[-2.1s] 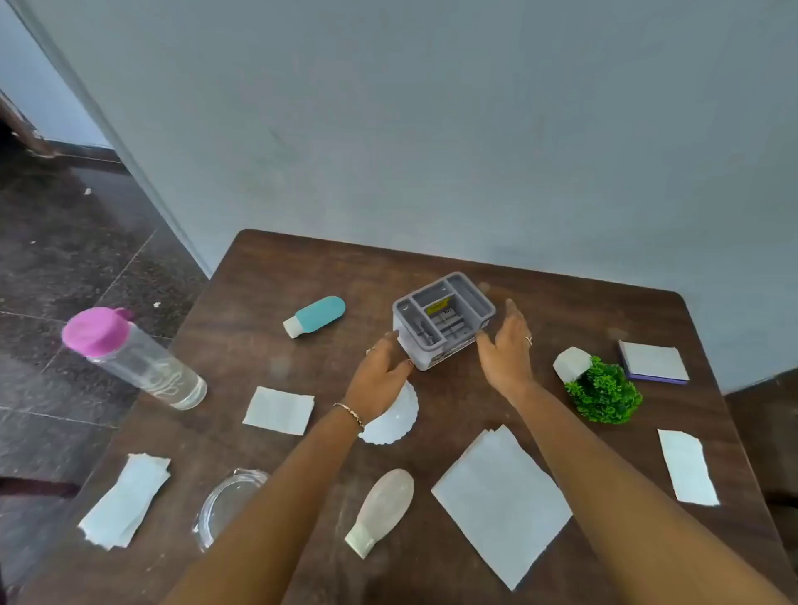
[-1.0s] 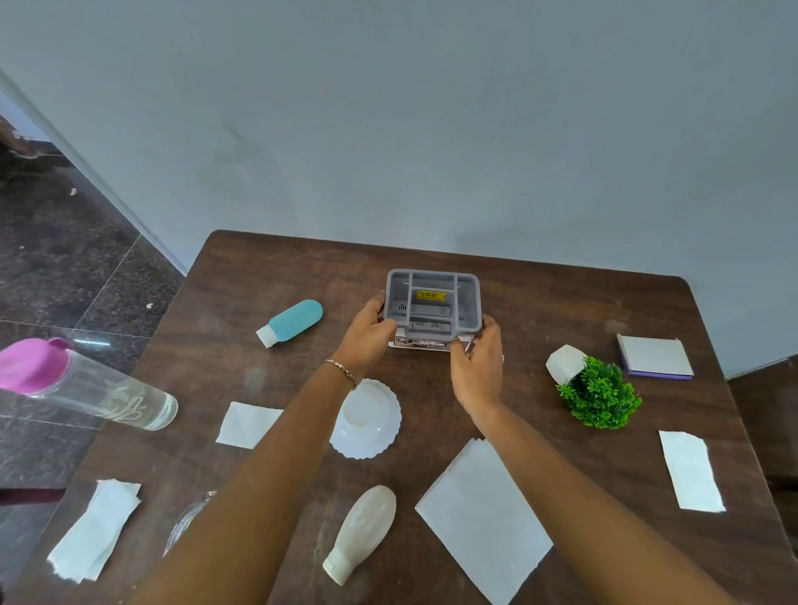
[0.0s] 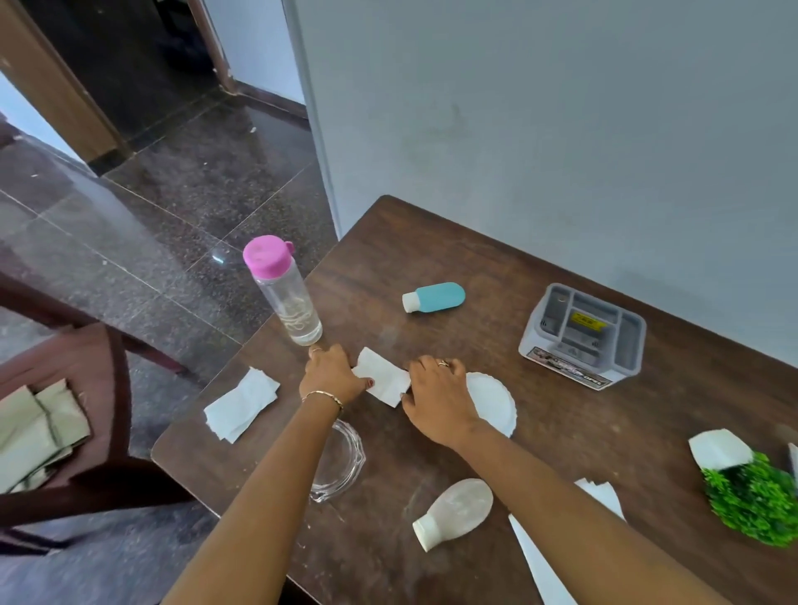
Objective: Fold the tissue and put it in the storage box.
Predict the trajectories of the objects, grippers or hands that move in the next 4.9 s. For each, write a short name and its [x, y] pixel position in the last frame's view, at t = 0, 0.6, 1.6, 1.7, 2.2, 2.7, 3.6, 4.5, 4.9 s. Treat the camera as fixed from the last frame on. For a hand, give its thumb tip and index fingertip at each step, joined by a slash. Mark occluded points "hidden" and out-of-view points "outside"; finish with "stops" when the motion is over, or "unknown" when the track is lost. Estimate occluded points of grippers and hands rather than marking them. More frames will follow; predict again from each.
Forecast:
small white folded tissue: [382, 377] [476, 329] [583, 340] [583, 343] [578, 354] stops
long white ragged tissue: [241, 404] [241, 404] [241, 404] [241, 404] [241, 404] [241, 404] [245, 402] [428, 368] [513, 370]
left hand: [373, 383]/[348, 366] [471, 333]/[463, 307] [578, 326]/[572, 314] [579, 328]/[574, 317] [537, 328]/[534, 310] [259, 364]/[256, 370] [244, 403]/[232, 417] [403, 351]/[400, 366] [492, 361]/[483, 367]
right hand: [399, 387]/[406, 360] [475, 338]/[482, 318] [583, 350]/[595, 325] [585, 352]/[596, 329] [559, 352]/[582, 314] [345, 398]/[343, 370] [280, 428]/[273, 402] [436, 370]/[443, 359] [518, 378]/[505, 369]

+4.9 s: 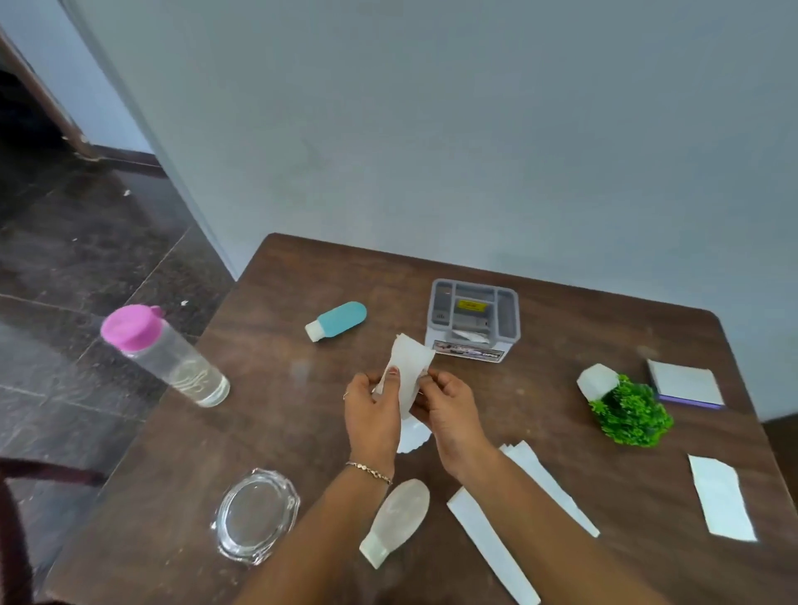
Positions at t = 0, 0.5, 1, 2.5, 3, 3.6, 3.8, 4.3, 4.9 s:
long white ragged tissue: [407, 369] [438, 360] [489, 310] [513, 298] [488, 310] [478, 336] [476, 331] [488, 306] [483, 327]
left hand: [391, 366]/[387, 374] [425, 363]/[416, 370] [467, 326]/[459, 310] [465, 318]/[464, 313] [470, 333]/[472, 324] [467, 340]/[467, 328] [455, 365]/[462, 331] [449, 352]/[451, 342] [450, 348]/[449, 341]
right hand: [419, 374]/[408, 370] [432, 370]/[430, 361] [478, 315]/[481, 298] [506, 304]/[519, 292] [488, 313]/[488, 298] [482, 327]/[478, 313] [481, 322]/[481, 309] [490, 318]/[486, 298] [483, 341]/[477, 315]

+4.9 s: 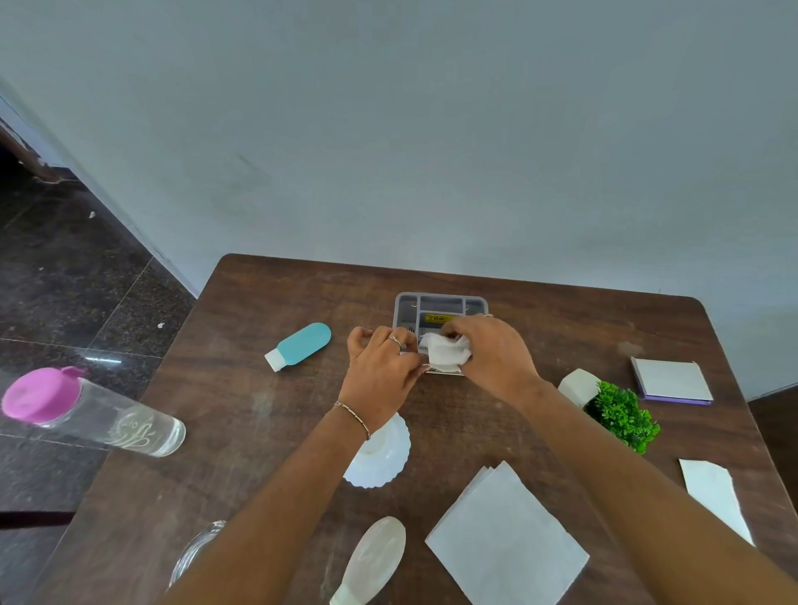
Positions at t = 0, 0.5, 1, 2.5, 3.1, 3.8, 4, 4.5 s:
long white ragged tissue: [446, 349] [448, 327] [442, 361] [441, 335] [435, 336] [438, 341] [443, 336] [440, 343]
left hand: [416, 370]/[416, 362] [420, 370]/[422, 360] [413, 375]/[416, 365] [420, 367]/[421, 355] [419, 367]/[420, 359] [425, 360]/[425, 350] [424, 349]/[425, 341] [428, 341]/[428, 325]
right hand: [451, 360]/[443, 332] [443, 336]/[448, 319] [453, 362]/[438, 340] [444, 328]/[439, 323] [442, 337]/[433, 321] [441, 337]/[435, 334] [450, 331]/[441, 323] [449, 341]/[447, 333]

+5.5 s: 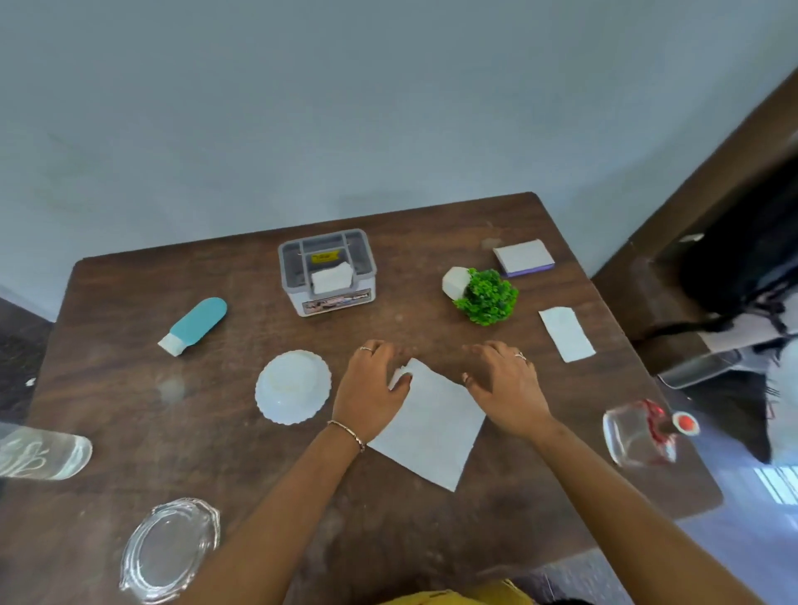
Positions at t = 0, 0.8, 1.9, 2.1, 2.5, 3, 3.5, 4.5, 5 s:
narrow white folded tissue: [567, 334] [546, 317] [509, 288] [467, 288] [378, 273] [325, 241] [322, 249] [327, 255] [325, 257]
left hand: [408, 372]/[401, 351] [494, 368]/[496, 349] [499, 299]/[493, 290] [471, 268]/[465, 271] [361, 254]/[352, 256] [306, 232]/[301, 231] [300, 234]/[299, 230] [332, 242]/[320, 220] [401, 380]/[374, 362]
right hand: [467, 376]/[467, 348] [543, 332]/[572, 312] [535, 277]/[538, 278] [494, 276]/[477, 274] [376, 258]/[378, 267] [327, 229]/[320, 222] [322, 243]/[320, 233] [368, 255]/[365, 236] [472, 366]/[477, 353]

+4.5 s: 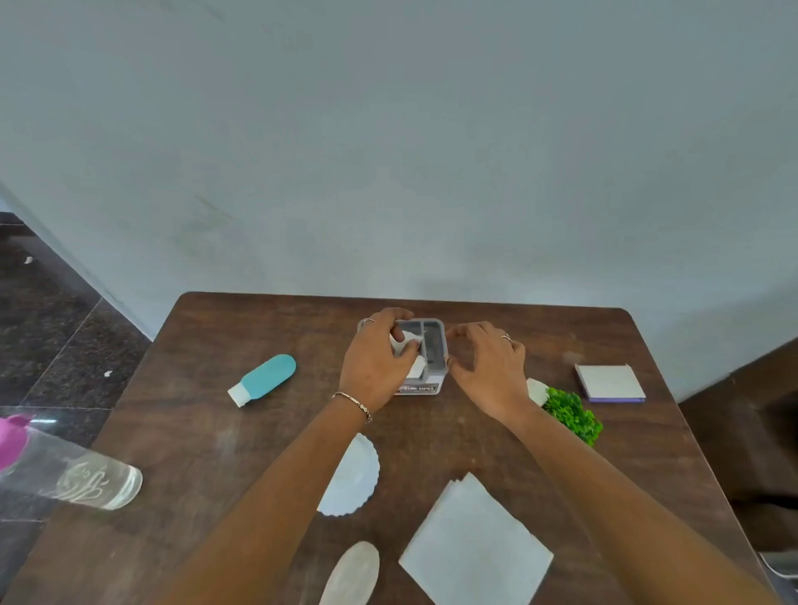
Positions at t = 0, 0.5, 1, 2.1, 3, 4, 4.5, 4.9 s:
large white square tissue: [475, 549] [475, 549] [475, 546] [441, 518] [431, 452] [397, 287] [390, 311] [393, 303]
left hand: [418, 337]/[410, 312] [457, 500]/[430, 467] [464, 548]/[439, 508] [461, 534]/[424, 499] [456, 488]/[438, 465] [394, 303]/[387, 291] [386, 316]/[382, 309] [388, 289]/[382, 292]
right hand: [449, 354]/[449, 333] [541, 506]/[549, 491] [529, 564]/[539, 540] [489, 484]/[484, 474] [452, 480]/[448, 471] [423, 306]/[424, 298] [417, 315]/[417, 309] [415, 319]/[410, 308]

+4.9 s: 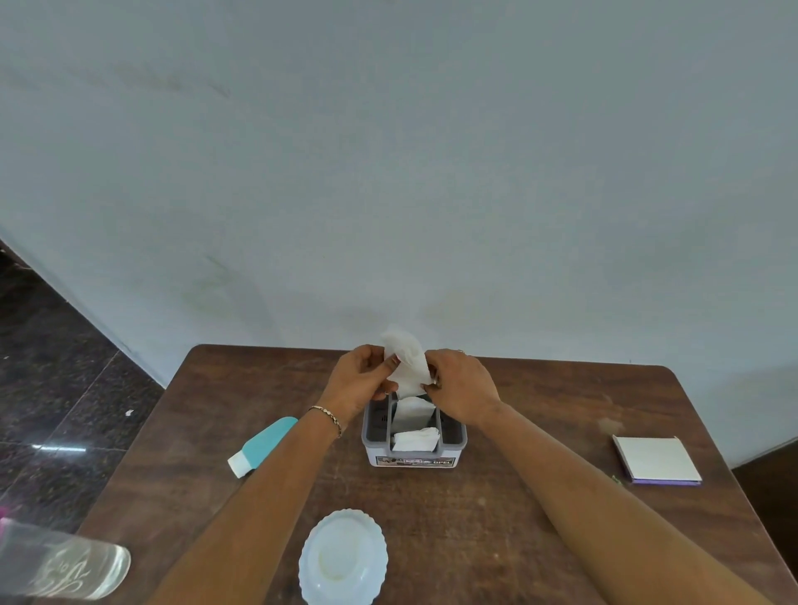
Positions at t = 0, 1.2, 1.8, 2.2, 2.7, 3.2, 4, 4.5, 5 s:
grey compartment storage box: [414, 430] [414, 430] [414, 430] [414, 430] [414, 430] [414, 430] [414, 430] [411, 395] [419, 365]
long white ragged tissue: [415, 439] [415, 439] [415, 439] [415, 439] [415, 439] [415, 439] [415, 439] [412, 410] [420, 374]
narrow white folded tissue: [413, 413] [413, 413] [413, 413] [413, 413] [413, 413] [413, 413] [413, 413] [412, 384] [418, 350]
large white square tissue: [407, 363] [411, 379] [407, 374] [413, 382] [415, 374] [409, 376] [413, 379] [411, 353] [419, 323]
left hand: [399, 355]/[393, 356] [406, 393]/[395, 370] [394, 381]/[389, 359] [406, 416]/[398, 371] [408, 384]/[396, 378] [403, 388]/[390, 370] [380, 414]/[360, 408] [372, 403]/[368, 395] [379, 369]/[377, 360]
right hand: [429, 385]/[424, 373] [419, 392]/[424, 376] [428, 387]/[431, 378] [424, 392]/[430, 381] [422, 384]/[428, 378] [429, 382]/[428, 372] [459, 401]/[464, 397] [450, 400]/[449, 387] [453, 365]/[452, 359]

